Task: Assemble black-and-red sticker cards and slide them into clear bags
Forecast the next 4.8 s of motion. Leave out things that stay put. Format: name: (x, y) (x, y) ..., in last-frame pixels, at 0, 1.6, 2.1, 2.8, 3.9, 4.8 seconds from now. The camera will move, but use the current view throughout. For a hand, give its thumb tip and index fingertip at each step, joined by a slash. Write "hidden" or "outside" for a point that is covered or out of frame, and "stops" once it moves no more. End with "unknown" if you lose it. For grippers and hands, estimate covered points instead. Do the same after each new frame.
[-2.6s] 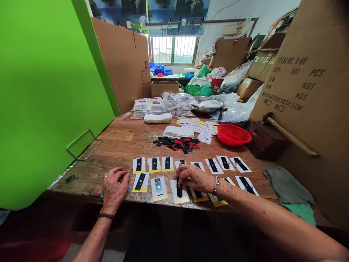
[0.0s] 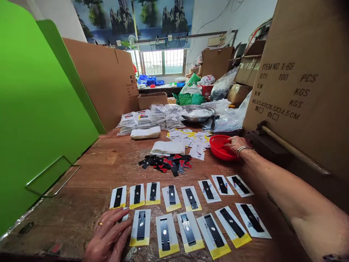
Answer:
bunch of red stickers: hidden outside outside outside outside (126, 246)
left hand: (127, 229)/(134, 221) (134, 243)/(132, 254) (130, 246)/(133, 247) (116, 251)/(121, 252) outside (132, 241)/(129, 235)
right hand: (225, 145)/(225, 144) outside outside (125, 241)/(128, 243) (91, 187)/(83, 171) (23, 56)/outside

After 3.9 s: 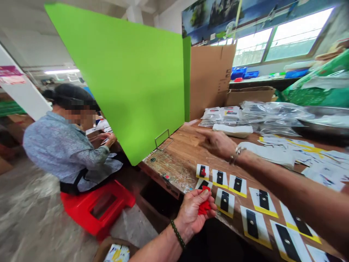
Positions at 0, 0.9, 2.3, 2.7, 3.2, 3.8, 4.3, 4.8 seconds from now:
bunch of red stickers: (204, 205) (223, 188) (221, 197) (223, 198) (224, 199) (212, 189) (211, 201) (194, 198)
red sticker piece: hidden hidden hidden hidden (227, 184) (220, 170) stops
red sticker piece: hidden hidden hidden hidden hidden hidden (221, 186) (203, 185)
left hand: (210, 190)/(209, 194) (230, 188)/(225, 184) (227, 185)/(224, 186) (231, 188)/(224, 189) (232, 186)/(226, 189) (220, 183)/(216, 184) (221, 194)/(214, 195) (206, 196)/(200, 189)
right hand: (201, 142)/(195, 132) (222, 50)/(205, 18) (249, 182)/(246, 183) (240, 176)/(236, 177) (228, 184)/(229, 188) (223, 171)/(223, 169) (219, 183)/(224, 186) (205, 180)/(205, 183)

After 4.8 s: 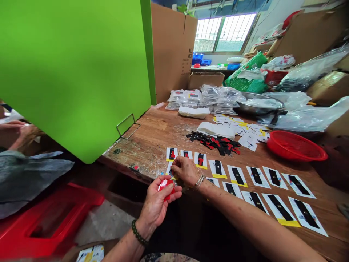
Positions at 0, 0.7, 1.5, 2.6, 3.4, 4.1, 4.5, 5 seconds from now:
bunch of red stickers: (165, 190) (179, 189) (196, 195) (214, 202) (214, 207) (221, 201) (224, 197) (229, 202)
red sticker piece: hidden hidden (201, 182) (218, 164) stops
left hand: (176, 184)/(170, 178) (192, 186)/(183, 182) (211, 190)/(203, 190) (233, 197)/(222, 201) (231, 203)/(223, 205) (233, 196)/(227, 191) (237, 193)/(227, 193) (249, 201)/(234, 199)
right hand: (174, 167)/(174, 169) (195, 172)/(199, 179) (201, 183)/(204, 186) (216, 187)/(219, 194) (216, 181)/(213, 180) (237, 165)/(238, 165) (237, 164)/(237, 167) (234, 193)/(235, 197)

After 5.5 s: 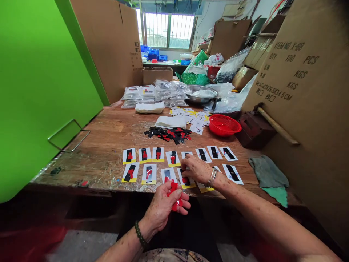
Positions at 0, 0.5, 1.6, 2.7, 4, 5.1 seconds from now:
bunch of red stickers: (175, 196) (182, 199) (195, 191) (199, 185) (195, 170) (200, 172)
red sticker piece: hidden hidden (199, 187) (214, 173) (217, 169) (217, 169)
left hand: (186, 187)/(181, 191) (196, 197)/(190, 191) (214, 197)/(202, 193) (207, 182)/(203, 177) (199, 167)/(196, 163) (210, 167)/(204, 166)
right hand: (186, 173)/(184, 172) (201, 170)/(202, 174) (202, 187)/(204, 190) (213, 170)/(210, 169) (206, 149)/(205, 152) (215, 147)/(216, 149)

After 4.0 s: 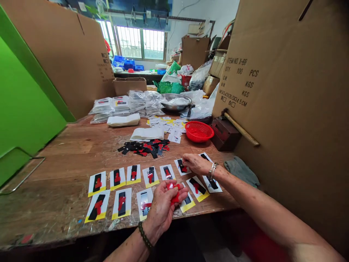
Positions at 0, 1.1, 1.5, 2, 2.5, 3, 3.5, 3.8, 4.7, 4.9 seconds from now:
bunch of red stickers: (174, 192) (179, 195) (179, 191) (183, 195) (182, 191) (183, 196) (187, 217) (193, 229) (199, 119) hidden
red sticker piece: hidden hidden hidden (186, 186) (205, 157) (206, 161) stops
red sticker piece: hidden hidden hidden hidden hidden (193, 194) (218, 183) (213, 181) (215, 184) (215, 184)
left hand: (178, 188)/(175, 183) (188, 187)/(182, 187) (187, 181)/(180, 181) (194, 183)/(186, 186) (190, 187)/(183, 180) (199, 194)/(186, 189) (197, 207)/(194, 204) (204, 222)/(201, 213) (204, 116)/(201, 113) (204, 119)/(201, 114)
right hand: (185, 163)/(185, 166) (193, 159)/(195, 161) (191, 160)/(191, 161) (190, 190)/(188, 190) (204, 155)/(206, 157) (195, 190)/(198, 199) (220, 180)/(221, 186) (215, 177)/(214, 180) (236, 177)/(234, 175) (237, 178)/(234, 175)

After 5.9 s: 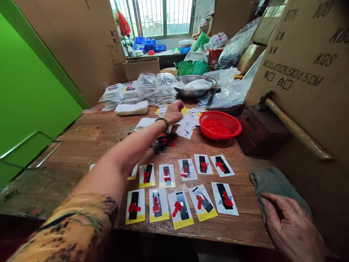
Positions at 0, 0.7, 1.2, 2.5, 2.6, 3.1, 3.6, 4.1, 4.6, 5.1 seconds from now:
clear bag with white backing: hidden (158, 126) (159, 201) outside outside outside outside outside (48, 224) (66, 204)
right hand: (265, 203)/(261, 196) (263, 202)/(261, 196) (226, 197)/(222, 182) outside outside outside outside outside (100, 178)/(98, 178) (108, 171)/(107, 170)

